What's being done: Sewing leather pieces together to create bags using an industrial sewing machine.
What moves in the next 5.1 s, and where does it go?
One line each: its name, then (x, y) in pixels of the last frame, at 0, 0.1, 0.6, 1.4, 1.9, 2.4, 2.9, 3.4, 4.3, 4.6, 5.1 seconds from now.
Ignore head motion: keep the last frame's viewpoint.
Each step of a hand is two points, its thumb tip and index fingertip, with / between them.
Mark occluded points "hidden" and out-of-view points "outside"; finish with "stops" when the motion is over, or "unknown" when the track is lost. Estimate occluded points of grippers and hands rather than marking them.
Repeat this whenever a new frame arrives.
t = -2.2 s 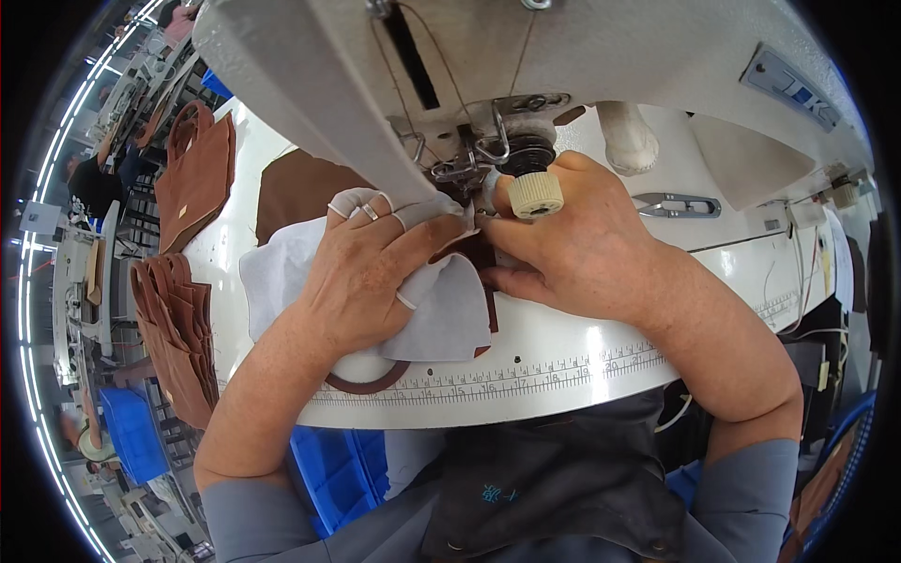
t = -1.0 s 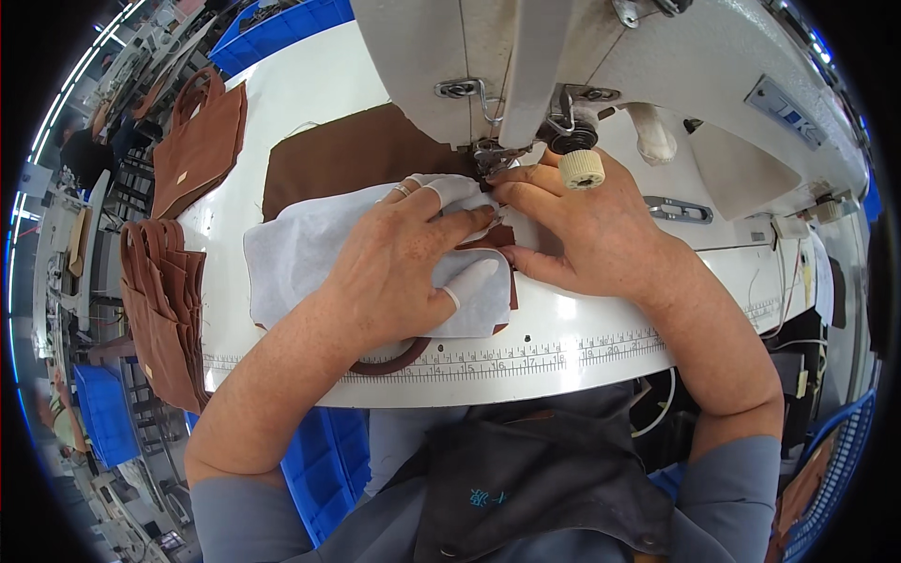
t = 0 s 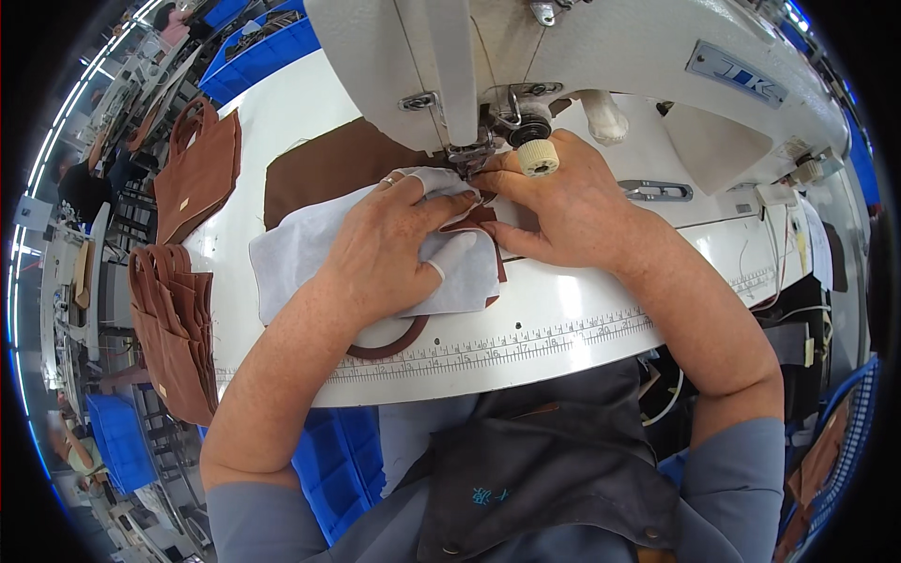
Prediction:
brown leather bag panel with handle and white lining: (363, 239) (363, 238) (364, 238) (365, 240) (366, 241) (367, 240) (365, 240) (364, 236) (357, 211) (361, 208) (359, 203)
left hand: (424, 253)/(465, 200) (422, 252)/(465, 199) (429, 248)/(470, 199) (444, 243)/(436, 185) (419, 222)/(425, 177) (412, 241)/(458, 212) (427, 232)/(455, 211) (409, 251)/(455, 211) (404, 217)/(450, 183) (423, 207)/(458, 183) (400, 214)/(452, 180)
right hand: (497, 226)/(491, 184) (500, 226)/(486, 184) (510, 223)/(484, 195) (513, 226)/(515, 219) (509, 231)/(511, 219) (512, 232)/(517, 219) (494, 218)/(484, 207) (504, 230)/(490, 214) (508, 212)/(496, 186) (516, 190)/(512, 165) (539, 132)/(533, 144)

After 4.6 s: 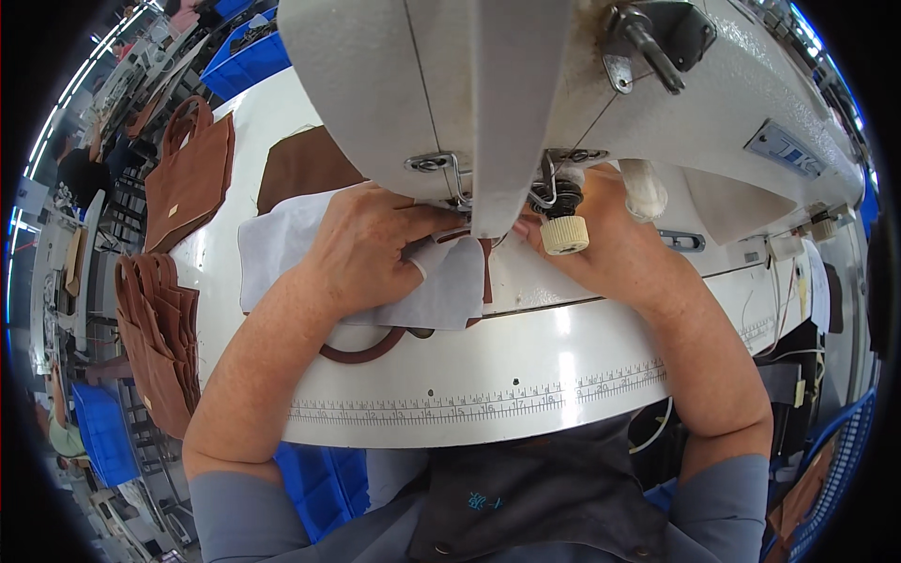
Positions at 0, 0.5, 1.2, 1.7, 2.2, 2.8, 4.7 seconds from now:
brown leather bag panel with handle and white lining: (356, 239) (356, 233) (356, 239) (344, 322) (388, 387) (513, 389) (145, 348)
left hand: (422, 241)/(461, 218) (398, 248)/(456, 215) (404, 264)/(456, 230) (390, 296)/(391, 267) (221, 427)/(206, 345) (387, 470)/(319, 437) (74, 315)/(68, 301)
right hand: (524, 232)/(522, 205) (559, 178)/(547, 186) (555, 166)/(538, 177) (504, 263)/(514, 254) (507, 456)/(499, 432) (614, 533)/(632, 492) (417, 329)/(413, 316)

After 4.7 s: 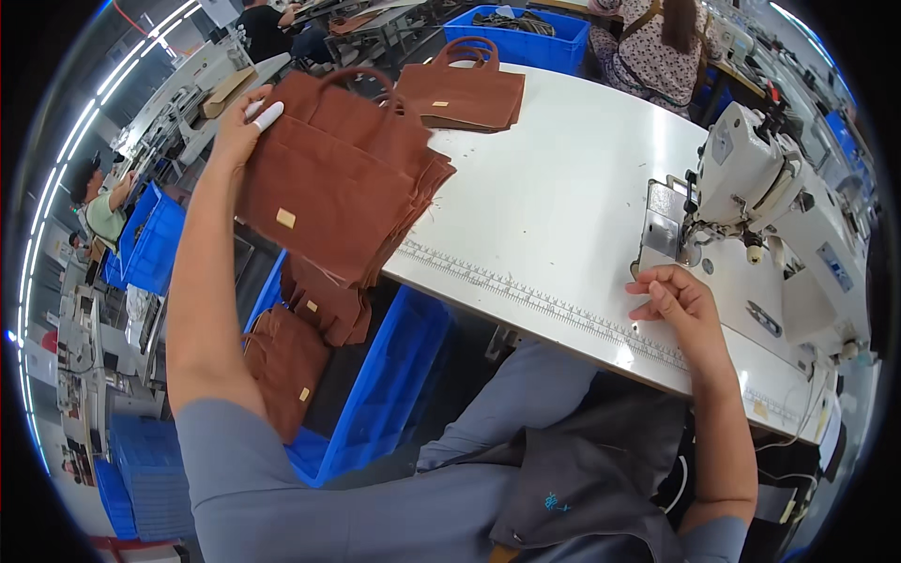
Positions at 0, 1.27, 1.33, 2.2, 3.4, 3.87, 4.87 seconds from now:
brown leather bag panel with handle and white lining: (331, 180) (369, 198) stops
brown leather bag panel with handle and gold tag: (459, 93) (459, 93) (459, 93) (459, 93) (451, 49) (542, 225) (629, 357)
dark brown leather piece: hidden (259, 183) (267, 173) (468, 101) (464, 111) hidden hidden
left hand: (280, 101)/(275, 88) (242, 119)/(244, 115) (252, 107)/(252, 108) (501, 69)/(494, 63) outside (597, 146)/(589, 106) (698, 312)/(681, 272)
right hand: (651, 283)/(639, 279) (648, 305)/(645, 305) (648, 302)/(646, 302) (641, 323)/(636, 319) (623, 332)/(619, 326) (665, 374)/(665, 368) unknown

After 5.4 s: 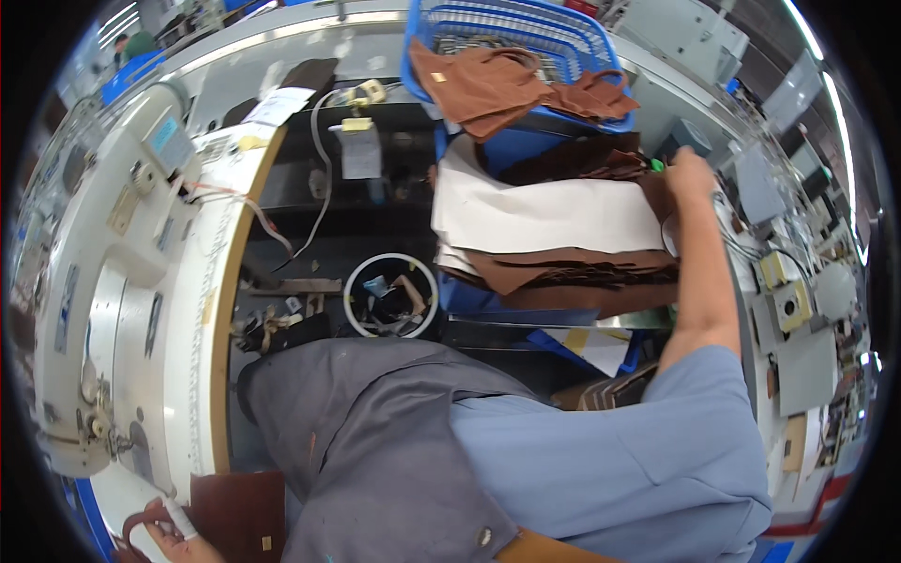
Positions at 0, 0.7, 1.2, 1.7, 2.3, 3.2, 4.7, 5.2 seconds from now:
brown leather bag panel with handle and gold tag: (229, 518) (242, 528) (236, 518) (254, 558) outside outside outside (204, 533)
rectangular brown leather piece: hidden (584, 160) (420, 112) (269, 490) (270, 524) (270, 524) (244, 485) (224, 432)
left hand: (161, 496)/(148, 489) (174, 511)/(161, 507) (178, 500)/(152, 490) (229, 549)/(207, 550) outside (204, 538)/(198, 544) outside (142, 499)/(137, 500)
right hand: (675, 164)/(680, 159) (657, 184)/(660, 185) (448, 99)/(430, 83) (209, 510)/(187, 481) (233, 142)/(235, 133) (204, 162)/(208, 161) (173, 475)/(171, 461) (153, 471)/(162, 463)

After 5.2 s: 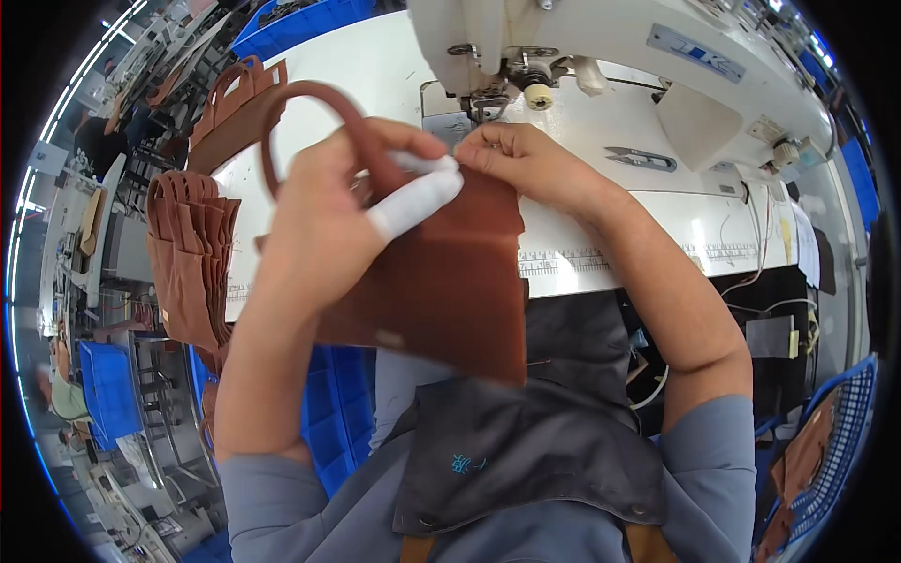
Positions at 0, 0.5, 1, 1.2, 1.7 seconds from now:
brown leather bag panel with handle and gold tag: (408, 281) (407, 262) (395, 249) (410, 252) (430, 257)
rectangular brown leather piece: (493, 218) (491, 191) (449, 193) (450, 193) hidden
left hand: (443, 188)/(424, 162) (471, 201)/(449, 192) (472, 193)/(448, 147) (464, 196)/(435, 153) (378, 167)/(335, 181)
right hand: (455, 163)/(462, 168) (488, 197)/(477, 170) (483, 192)/(471, 167) (478, 191)/(468, 165) (534, 207)/(490, 189)

